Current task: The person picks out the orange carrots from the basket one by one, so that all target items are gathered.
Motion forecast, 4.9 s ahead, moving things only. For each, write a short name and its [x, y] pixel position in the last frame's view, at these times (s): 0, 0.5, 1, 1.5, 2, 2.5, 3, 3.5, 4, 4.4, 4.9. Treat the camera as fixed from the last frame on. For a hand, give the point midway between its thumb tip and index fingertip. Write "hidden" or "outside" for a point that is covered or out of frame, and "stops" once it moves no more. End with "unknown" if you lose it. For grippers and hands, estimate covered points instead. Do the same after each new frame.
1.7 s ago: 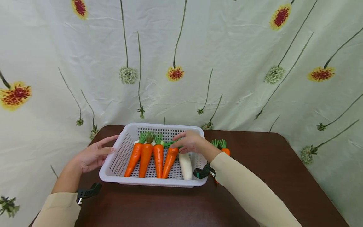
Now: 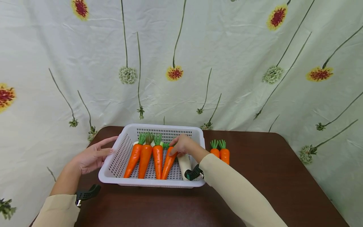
orange toy carrot: [169, 162] [169, 161] [170, 157] [175, 154] [177, 151] [181, 148] [189, 146] [195, 145] [202, 147] [207, 148] [213, 151]
right hand: [162, 151] [161, 150] [163, 145] [165, 140] [168, 136] [173, 133] [180, 132] [187, 131] [194, 132] [199, 133] [205, 136]

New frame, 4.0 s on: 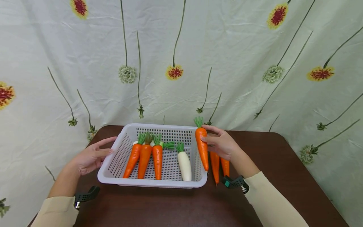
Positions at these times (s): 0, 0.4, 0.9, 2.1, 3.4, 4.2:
orange toy carrot: [202, 147] [207, 149] [213, 151] [228, 157] [236, 162] [235, 164]
right hand: [194, 132] [199, 133] [205, 136] [221, 142] [229, 149] [227, 152]

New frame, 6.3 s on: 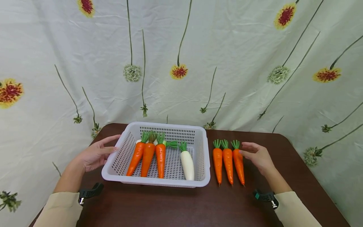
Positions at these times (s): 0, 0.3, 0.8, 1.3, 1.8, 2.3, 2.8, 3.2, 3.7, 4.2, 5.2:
right hand: [232, 147] [227, 146] [218, 147] [206, 146] [196, 145] [186, 145] [176, 145] [168, 144] [160, 143] [153, 146] [151, 148]

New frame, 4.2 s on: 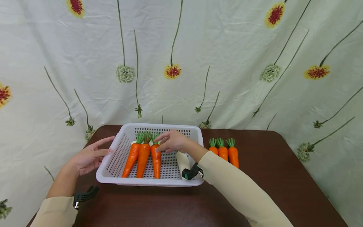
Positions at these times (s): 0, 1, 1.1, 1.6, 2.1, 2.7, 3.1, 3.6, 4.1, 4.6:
orange toy carrot: [157, 160] [157, 160] [157, 160] [156, 160] [158, 159] [161, 159] [163, 159] [168, 156] [171, 152] [175, 150]
right hand: [148, 146] [146, 149] [146, 149] [146, 150] [147, 150] [149, 149] [152, 147] [157, 143] [160, 138] [164, 135]

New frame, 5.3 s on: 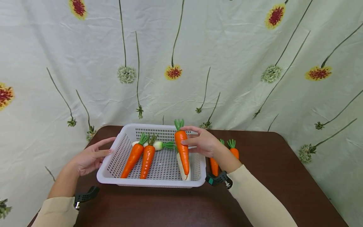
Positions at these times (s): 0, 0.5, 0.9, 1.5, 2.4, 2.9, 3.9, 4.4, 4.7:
orange toy carrot: [183, 151] [191, 152] [197, 152] [208, 153] [221, 157] [231, 158] [245, 159] [247, 163] [246, 163]
right hand: [173, 135] [182, 135] [189, 135] [200, 137] [214, 141] [223, 143] [238, 146] [238, 149] [238, 150]

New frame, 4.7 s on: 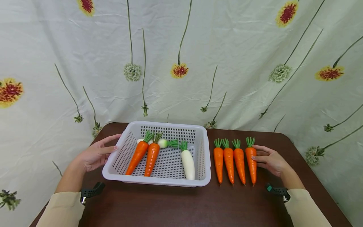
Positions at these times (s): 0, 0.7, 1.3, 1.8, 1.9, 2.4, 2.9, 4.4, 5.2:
right hand: [243, 151] [240, 152] [241, 153] [242, 153] [242, 153] [242, 154] [242, 153] [241, 146] [218, 144]

